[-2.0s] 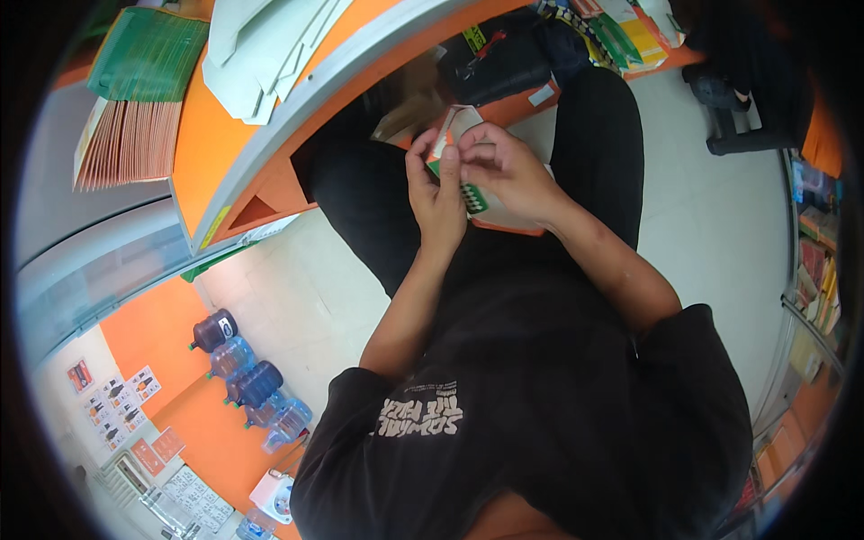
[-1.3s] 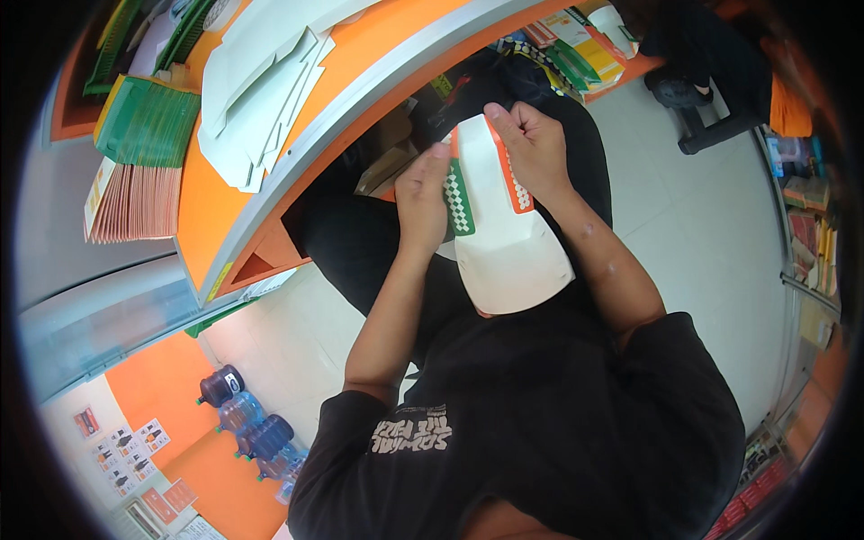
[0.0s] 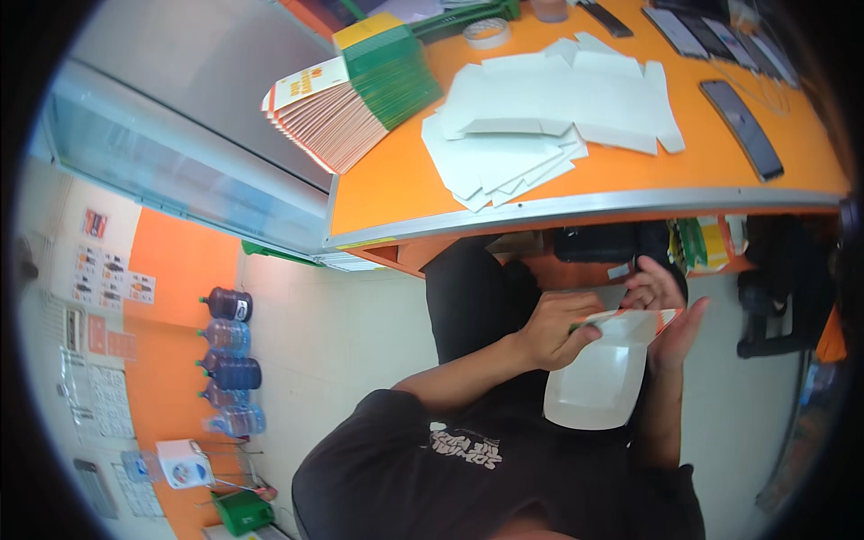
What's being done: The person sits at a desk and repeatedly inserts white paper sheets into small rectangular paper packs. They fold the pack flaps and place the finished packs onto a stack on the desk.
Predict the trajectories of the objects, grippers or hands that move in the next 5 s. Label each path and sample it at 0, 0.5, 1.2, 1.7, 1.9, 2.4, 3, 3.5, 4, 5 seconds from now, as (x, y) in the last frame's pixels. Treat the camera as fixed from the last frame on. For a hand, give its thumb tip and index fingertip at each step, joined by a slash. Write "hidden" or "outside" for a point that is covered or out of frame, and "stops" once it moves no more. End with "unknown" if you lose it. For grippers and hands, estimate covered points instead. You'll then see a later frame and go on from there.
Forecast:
printed paper food box: (601, 362) (576, 291) (339, 26) (350, 52) (350, 59) (359, 82) (372, 80) (374, 73) (341, 54) (341, 54)
printed paper food box: (560, 94) (560, 94) (560, 94) (560, 94) (560, 94) (560, 94) (560, 94) (560, 94) (511, 69) (555, 277)
left hand: (603, 337)/(600, 322) (522, 228)/(568, 228) (269, 28)/(281, 41) (285, 63)/(284, 77) (288, 74)/(284, 88) (322, 71)/(315, 64) (354, 97)/(346, 76) (354, 98)/(346, 79) (323, 97)/(280, 58) (527, 262)/(518, 263)
right hand: (703, 302)/(641, 277) (604, 372)/(581, 301) (403, 14)/outside (374, 30)/(355, 11) (331, 40)/(351, 25) (340, 66)/(354, 38) (344, 65)/(355, 40) (387, 27)/(409, 13) (543, 86)/(514, 61) (570, 285)/(562, 271)

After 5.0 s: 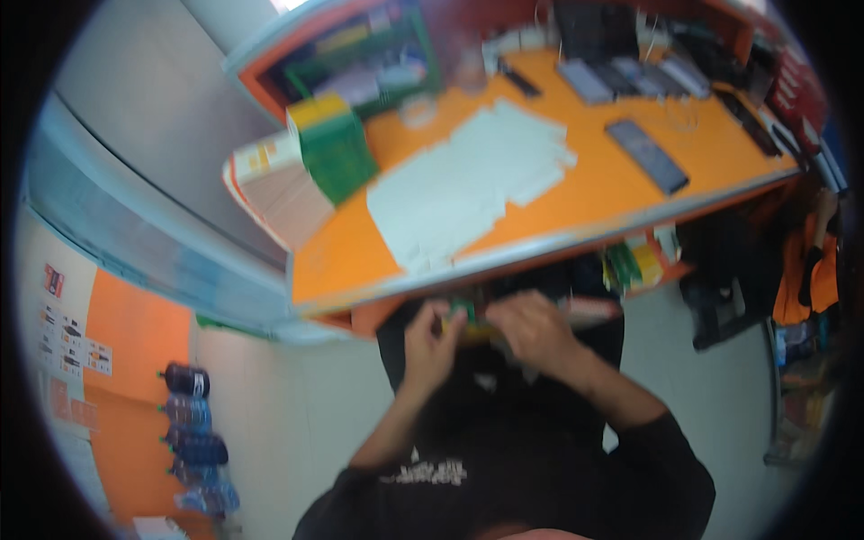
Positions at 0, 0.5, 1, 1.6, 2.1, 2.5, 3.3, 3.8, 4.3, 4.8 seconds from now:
printed paper food box: (493, 321) (500, 351) (498, 362) (496, 363) (494, 370) (495, 372) (499, 369) (497, 308) (501, 304) (509, 304)
left hand: (465, 312)/(458, 315) (495, 345)/(495, 345) (493, 344)/(495, 345) (495, 344)/(499, 345) (496, 347)/(498, 350) (496, 347)/(497, 351) (496, 343)/(497, 343) (481, 314)/(483, 306) (486, 310)/(478, 300) (506, 318)/(506, 308)
right hand: (505, 325)/(496, 315) (512, 348)/(512, 342) (511, 351)/(512, 345) (513, 349)/(514, 343) (510, 355)/(509, 347) (512, 355)/(511, 349) (512, 353)/(514, 346) (498, 351)/(510, 335) (523, 324)/(520, 312) (526, 324)/(525, 314)

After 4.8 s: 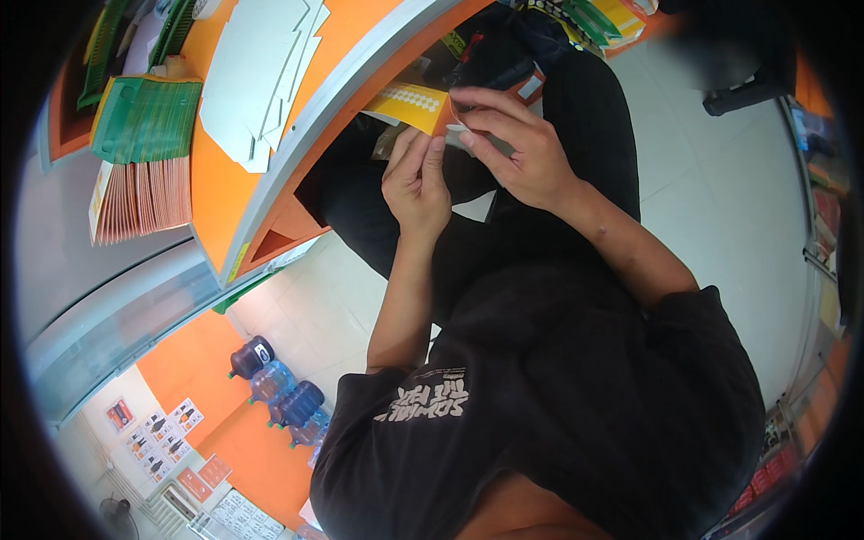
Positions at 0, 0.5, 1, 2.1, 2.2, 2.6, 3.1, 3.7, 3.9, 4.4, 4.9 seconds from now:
printed paper food box: (435, 119) (434, 127) (438, 128) (472, 102) (470, 101) (465, 136) (463, 131) (445, 104) (478, 171) (453, 134) (449, 137)
left hand: (442, 138)/(437, 124) (455, 146)/(446, 137) (453, 142)/(442, 131) (497, 135)/(492, 120) (489, 128)/(485, 118) (478, 125)/(485, 113) (468, 120)/(477, 110) (447, 111)/(460, 99) (410, 128)/(442, 116) (457, 137)/(473, 115) (464, 124)/(462, 119)
right hand: (470, 136)/(462, 123) (470, 140)/(461, 125) (470, 147)/(461, 131) (512, 97)/(505, 101) (506, 103)/(502, 102) (490, 117)/(487, 107) (487, 119)/(483, 110) (504, 139)/(460, 109) (531, 135)/(509, 85) (481, 139)/(494, 85) (497, 131)/(506, 118)

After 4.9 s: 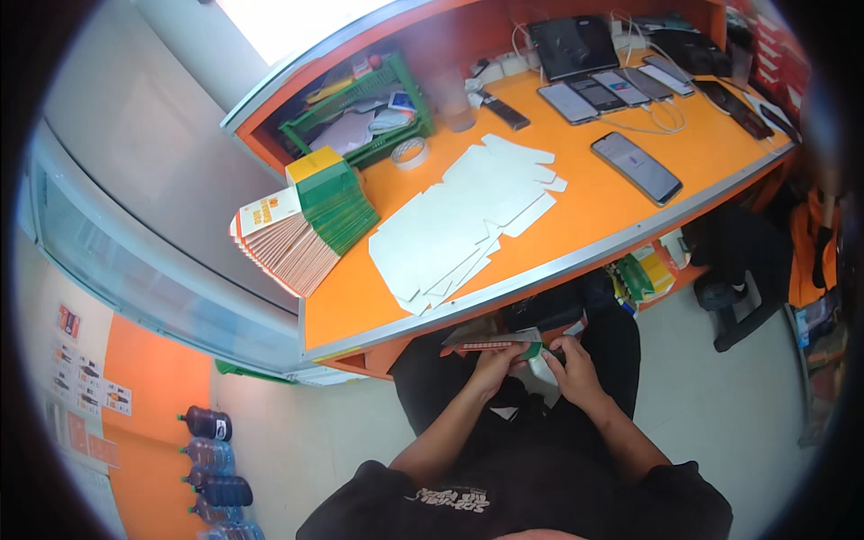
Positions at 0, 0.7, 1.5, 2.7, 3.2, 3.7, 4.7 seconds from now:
printed paper food box: (513, 351) (501, 354) (504, 350) (547, 362) (542, 360) (536, 379) (536, 367)
left hand: (526, 345)/(524, 341) (528, 362)/(527, 354) (530, 355)/(526, 343) (530, 353)/(533, 352) (531, 343)/(529, 335) (538, 356)/(536, 350) (549, 402)/(555, 379)
right hand: (548, 355)/(556, 347) (551, 356)/(553, 345) (547, 362)/(548, 351) (555, 356)/(560, 345) (559, 344)/(560, 336) (551, 352)/(548, 344) (556, 333)/(556, 330)

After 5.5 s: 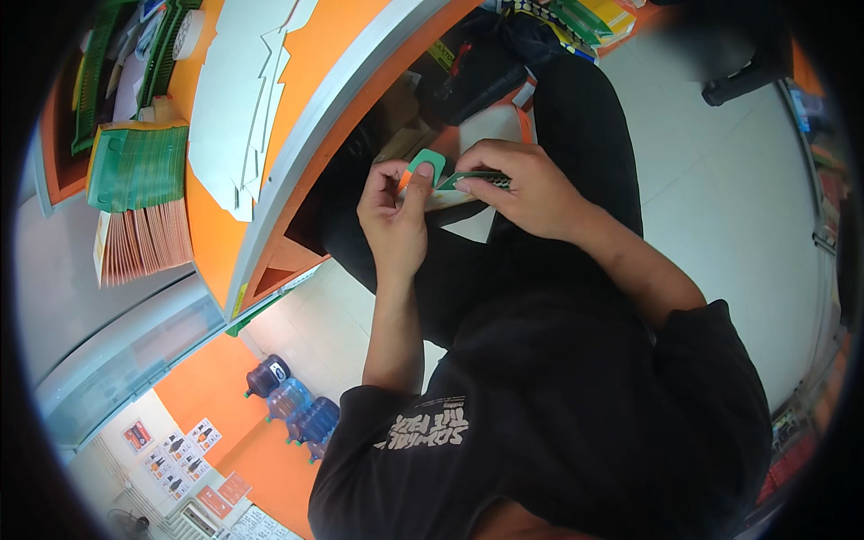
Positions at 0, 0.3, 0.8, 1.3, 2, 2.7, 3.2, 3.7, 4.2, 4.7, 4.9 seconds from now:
printed paper food box: (462, 173) (467, 151) (469, 165) (450, 174) (476, 206) (462, 143) (473, 173) (512, 219) (501, 248) (513, 263) (531, 250)
left hand: (426, 167)/(417, 171) (440, 181)/(437, 183) (435, 184)/(439, 176) (437, 189)/(447, 186) (446, 183)/(451, 185) (443, 144)/(426, 131) (431, 144)/(428, 139) (453, 158)/(454, 167) (453, 186)/(447, 209) (467, 210)/(477, 197) (504, 226)/(509, 189)
right hand: (466, 188)/(463, 175) (462, 186)/(461, 177) (461, 186)/(457, 176) (462, 193)/(459, 186) (469, 190)/(466, 180) (451, 134)/(438, 134) (500, 88)/(491, 68) (501, 83)/(530, 115) (485, 104)/(529, 141) (540, 120)/(561, 169) (580, 105)/(594, 162)

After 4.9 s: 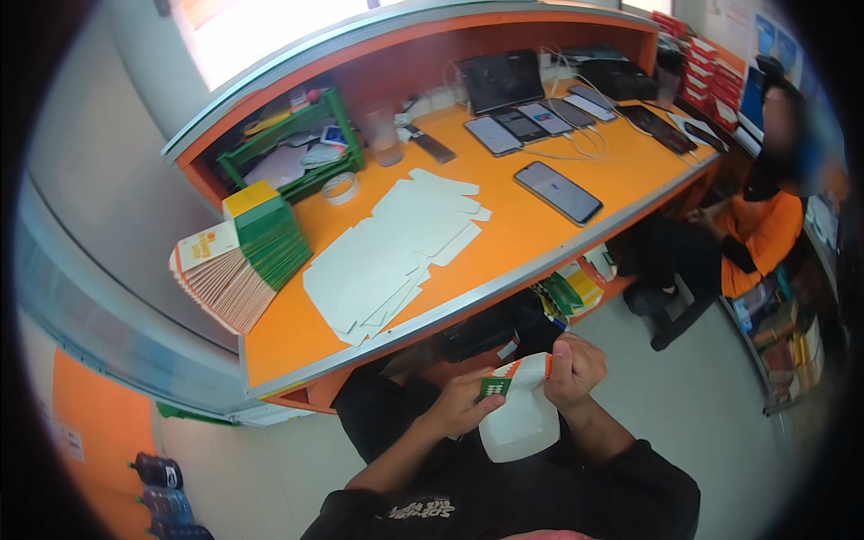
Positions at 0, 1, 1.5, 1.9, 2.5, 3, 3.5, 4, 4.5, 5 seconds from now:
printed paper food box: (518, 409) (383, 311) (246, 187) (247, 220) (255, 238) (260, 229) (238, 229) stops
pile of flat white box blanks: (391, 254) (391, 254) (391, 254) (391, 254) (391, 254) (391, 254) (391, 254) (393, 259) (402, 263) (390, 277)
left hand: (505, 398)/(508, 385) (305, 290)/(321, 263) (185, 186)/(188, 196) (191, 231)/(187, 237) (250, 259)/(236, 238) (255, 258)/(238, 238) (245, 253)/(228, 243) (313, 270)/(318, 277) (330, 280)/(327, 280) (314, 287)/(317, 283)
right hand: (555, 340)/(556, 366) (460, 349)/(405, 263) (290, 177)/(248, 141) (235, 204)/(245, 173) (238, 230)/(242, 197) (235, 229)/(241, 192) (422, 205)/(439, 181) (446, 206)/(464, 192) (453, 210)/(461, 196) (451, 220)/(454, 213)

